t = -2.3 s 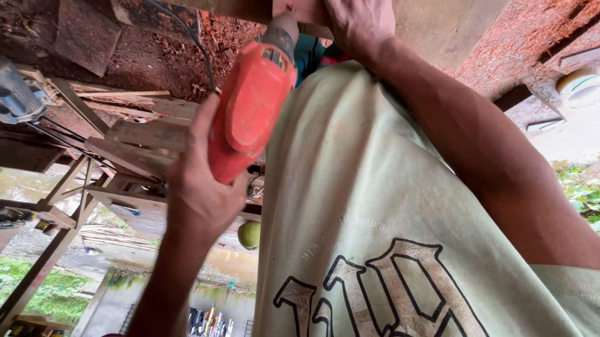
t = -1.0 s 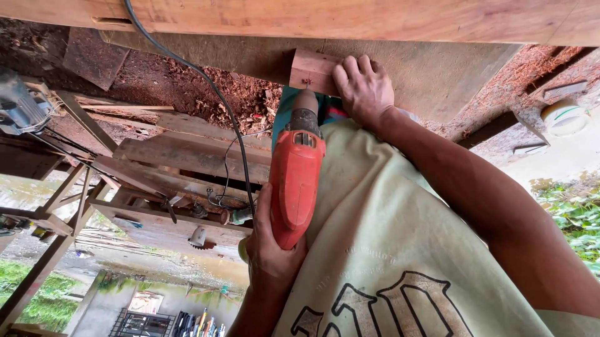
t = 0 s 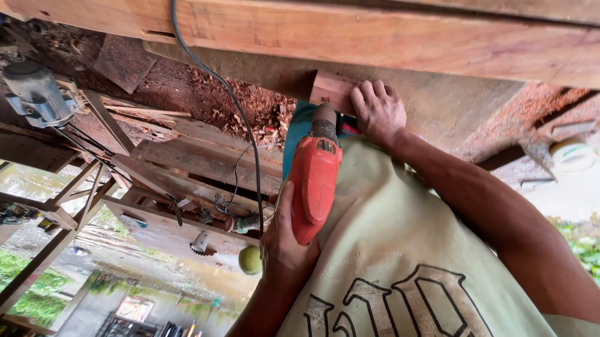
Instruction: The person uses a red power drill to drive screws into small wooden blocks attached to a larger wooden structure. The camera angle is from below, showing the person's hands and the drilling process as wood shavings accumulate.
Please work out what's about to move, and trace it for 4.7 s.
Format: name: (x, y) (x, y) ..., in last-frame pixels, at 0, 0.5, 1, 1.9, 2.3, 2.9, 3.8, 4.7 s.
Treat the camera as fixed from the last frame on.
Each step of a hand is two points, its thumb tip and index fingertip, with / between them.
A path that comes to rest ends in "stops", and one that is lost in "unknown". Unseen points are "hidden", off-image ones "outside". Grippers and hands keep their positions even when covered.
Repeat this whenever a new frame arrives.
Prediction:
red power drill: (315, 180) (318, 179) (319, 176) (317, 173) (316, 179) (270, 214) (271, 204) (278, 200)
small reddish wooden block: (341, 95) (337, 98) (346, 95) (346, 94) (345, 97) (358, 109) (439, 87) outside
left hand: (312, 222)/(285, 187) (314, 218)/(290, 185) (317, 214)/(290, 183) (326, 215)/(291, 178) (322, 222)/(289, 184) (287, 256)/(243, 237) (285, 238)/(245, 215) (290, 235)/(251, 212)
right hand: (361, 104)/(359, 94) (360, 104)/(359, 93) (355, 104)/(358, 93) (355, 113)/(355, 90) (362, 102)/(358, 92) (359, 112)/(372, 96) (418, 69)/(446, 73) unknown

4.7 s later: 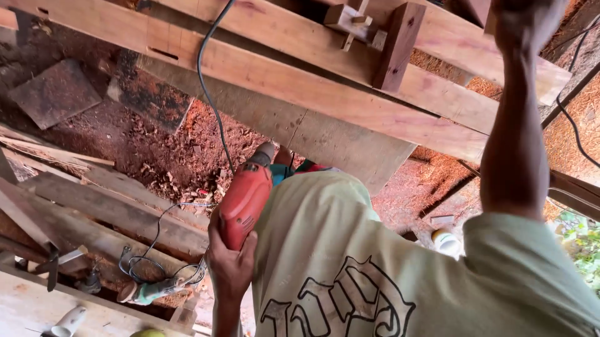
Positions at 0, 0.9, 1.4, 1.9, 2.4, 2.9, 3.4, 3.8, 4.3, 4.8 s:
red power drill: (246, 198) (248, 206) (255, 200) (255, 200) (259, 196) (254, 194) (254, 191) (254, 196) (260, 197) (261, 196)
left hand: (252, 234)/(215, 210) (248, 241)/(218, 212) (254, 239)/(226, 208) (258, 234)/(225, 208) (261, 232)/(229, 205) (256, 231)/(224, 204) (254, 230)/(226, 199) (256, 234)/(225, 204) (261, 235)/(230, 205) (261, 234)/(232, 205)

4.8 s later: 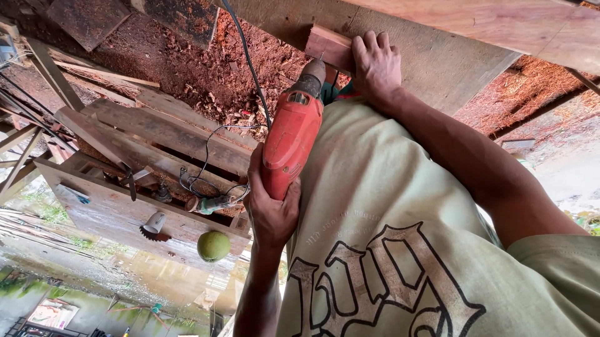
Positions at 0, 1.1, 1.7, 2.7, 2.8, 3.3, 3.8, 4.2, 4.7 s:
red power drill: (292, 135) (300, 123) (308, 121) (312, 115) stops
left hand: (294, 179)/(259, 145) (281, 174)/(269, 118) (298, 167)/(276, 117) (307, 158)/(282, 113) (308, 158)/(282, 114) (315, 162)/(281, 116) (319, 160)/(281, 119) (317, 162)/(280, 118) (315, 156)/(283, 118)
right hand: (362, 67)/(361, 50) (361, 67)/(358, 52) (355, 67)/(358, 58) (341, 78)/(357, 55) (340, 79)/(357, 55) (353, 66)/(356, 52) stops

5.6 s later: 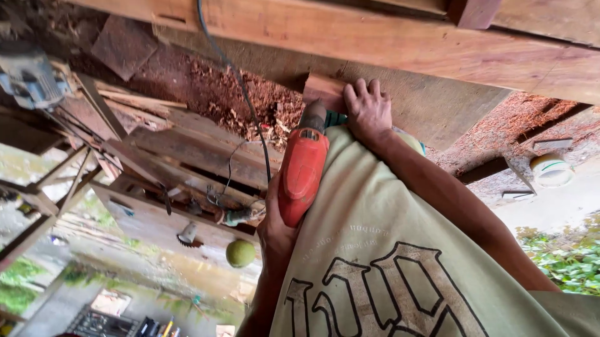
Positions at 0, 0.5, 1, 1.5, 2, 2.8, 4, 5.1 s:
red power drill: (304, 168) (293, 192) (244, 208) (236, 209) (249, 197) (282, 182) (291, 175) (301, 174)
small reddish wooden block: (331, 94) (332, 90) (327, 92) (322, 91) (335, 79) (331, 85) (330, 86) (331, 91)
left hand: (306, 206)/(274, 176) (295, 232)/(264, 204) (259, 240)/(224, 223) (251, 237)/(218, 222) (257, 227)/(225, 207) (279, 220)/(253, 190) (291, 213)/(263, 177) (298, 214)/(271, 175)
right hand: (343, 101)/(351, 97) (356, 106)/(353, 92) (335, 114)/(318, 111) (337, 91)/(322, 88) (344, 101)/(354, 81) (340, 95)/(353, 81) (330, 99)/(353, 86) (351, 93)/(352, 88)

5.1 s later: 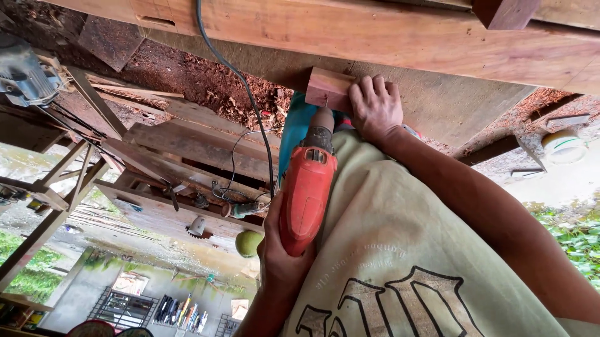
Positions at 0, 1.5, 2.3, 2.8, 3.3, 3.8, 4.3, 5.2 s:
red power drill: (307, 190) (311, 177) (308, 182) (309, 182) (310, 188) (252, 230) (245, 221) (279, 202)
small reddish wooden block: (336, 91) (334, 89) (331, 80) (328, 84) (330, 84) (344, 87) (328, 77) (333, 79)
left hand: (306, 231)/(276, 195) (311, 218)/(281, 184) (313, 222)/(284, 174) (312, 222)/(280, 179) (317, 228)/(282, 190) (268, 264)/(229, 241) (260, 249)/(225, 231) (283, 238)/(250, 210)
right hand: (357, 93)/(358, 87) (350, 99)/(356, 82) (350, 98)/(352, 81) (340, 98)/(350, 82) (343, 96)/(353, 90) (320, 98)/(321, 64) (357, 88)/(351, 78) (349, 91)/(352, 74)

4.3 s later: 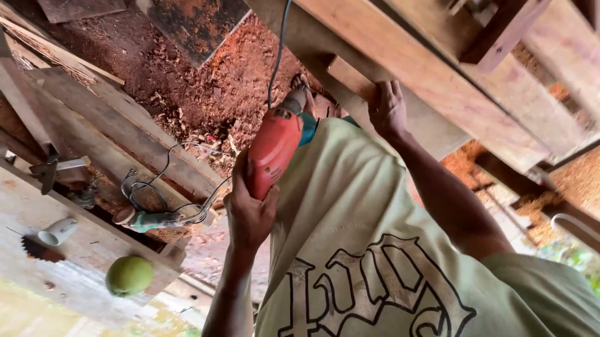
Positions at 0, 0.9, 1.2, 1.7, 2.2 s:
red power drill: (275, 146) (328, 129) stops
small reddish wooden block: (356, 81) (350, 90) stops
left hand: (272, 187)/(243, 151) (317, 167)/(298, 126) (318, 166)/(302, 123) stops
right hand: (373, 98)/(376, 85) (358, 105)/(365, 92) stops

